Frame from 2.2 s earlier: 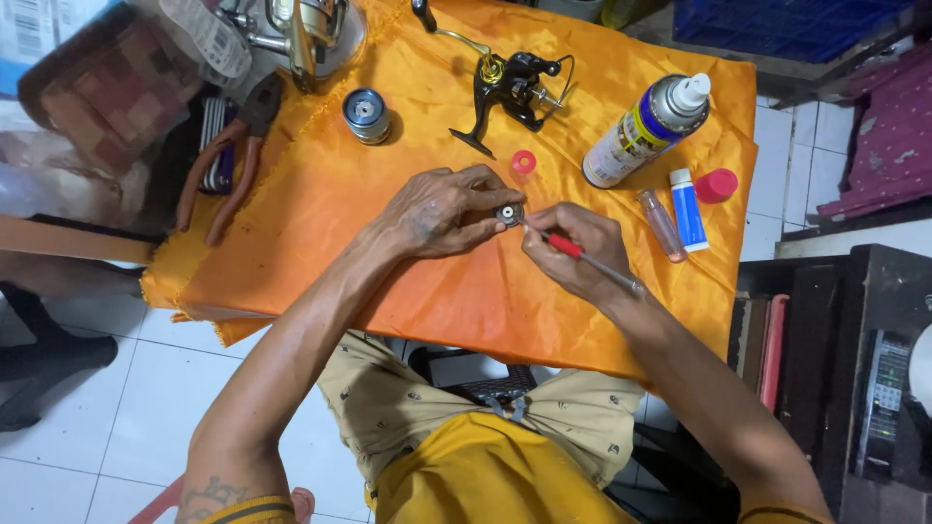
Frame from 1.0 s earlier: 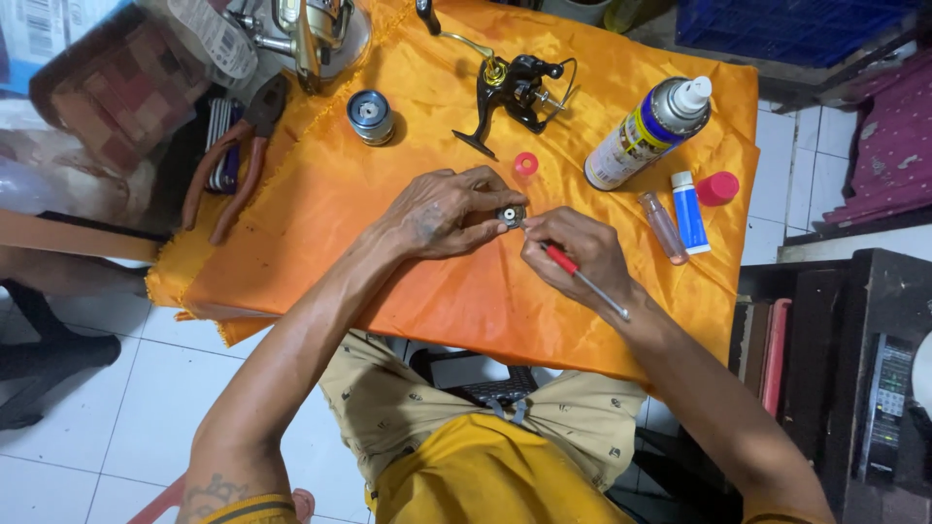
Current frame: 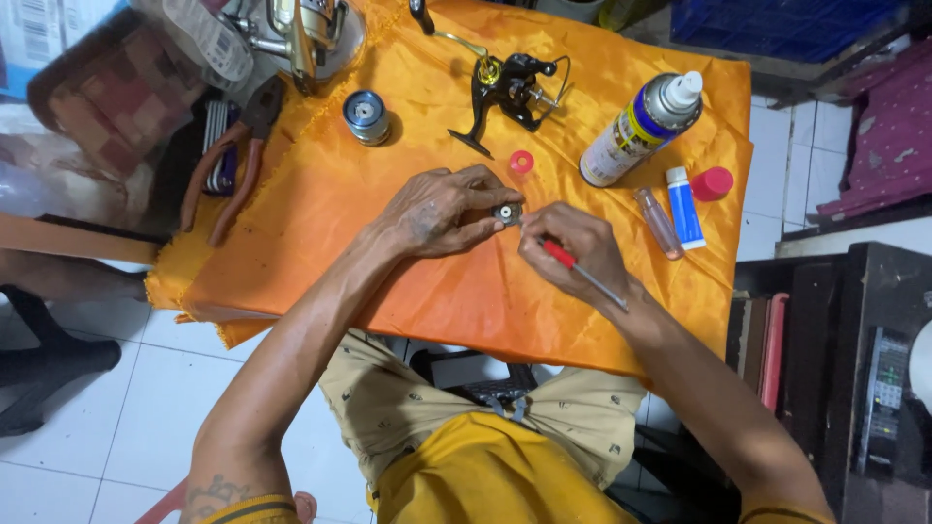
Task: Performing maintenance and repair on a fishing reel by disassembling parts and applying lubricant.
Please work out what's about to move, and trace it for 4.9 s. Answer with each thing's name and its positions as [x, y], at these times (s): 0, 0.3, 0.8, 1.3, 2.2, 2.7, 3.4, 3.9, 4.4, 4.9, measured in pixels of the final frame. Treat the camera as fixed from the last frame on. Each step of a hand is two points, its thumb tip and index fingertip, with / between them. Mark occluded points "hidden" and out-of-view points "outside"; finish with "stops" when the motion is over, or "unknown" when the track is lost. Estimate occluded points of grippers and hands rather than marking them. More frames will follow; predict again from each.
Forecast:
red-handled screwdriver: [566, 261] [568, 255] [572, 250] [578, 238] [589, 220] [589, 220] [587, 222] [587, 222] [598, 218] [586, 238]
right hand: [522, 237]/[528, 239] [523, 236]/[530, 236] [526, 227]/[533, 226] [529, 221]/[538, 218] [535, 214]/[543, 209] [532, 211]/[536, 206] [532, 214]/[538, 209] [531, 216]/[537, 212] [536, 208]/[539, 202] [529, 229]/[535, 220]

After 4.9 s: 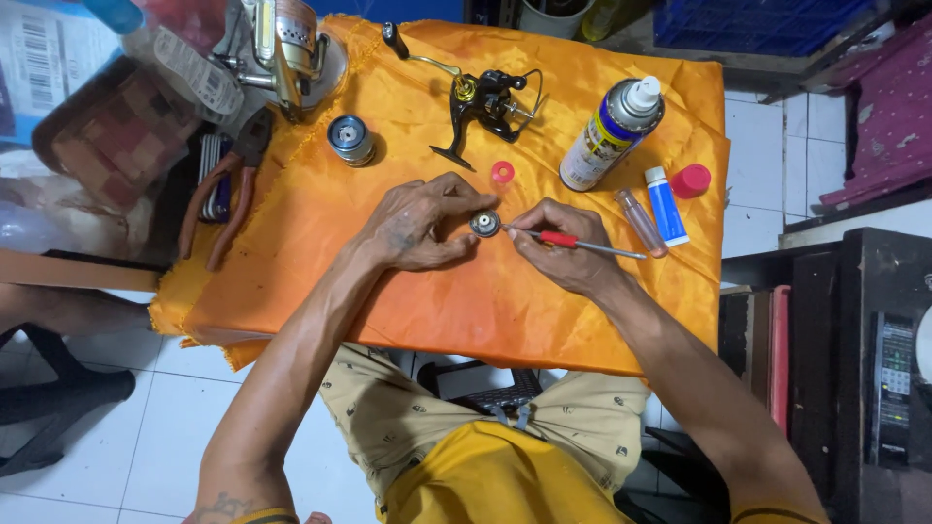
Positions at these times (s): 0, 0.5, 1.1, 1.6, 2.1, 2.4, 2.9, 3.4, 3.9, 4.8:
red-handled screwdriver: [568, 242] [558, 251] [554, 252] [550, 263] [547, 268] [544, 276] [547, 270] [546, 271] [548, 264] [540, 271]
right hand: [512, 236]/[517, 227] [509, 236]/[507, 231] [508, 237]/[507, 232] [505, 243]/[505, 241] [508, 246]/[507, 244] [505, 250]/[504, 251] [508, 244]/[509, 248] [504, 248]/[506, 251] [508, 243]/[509, 242] [499, 249]/[500, 249]

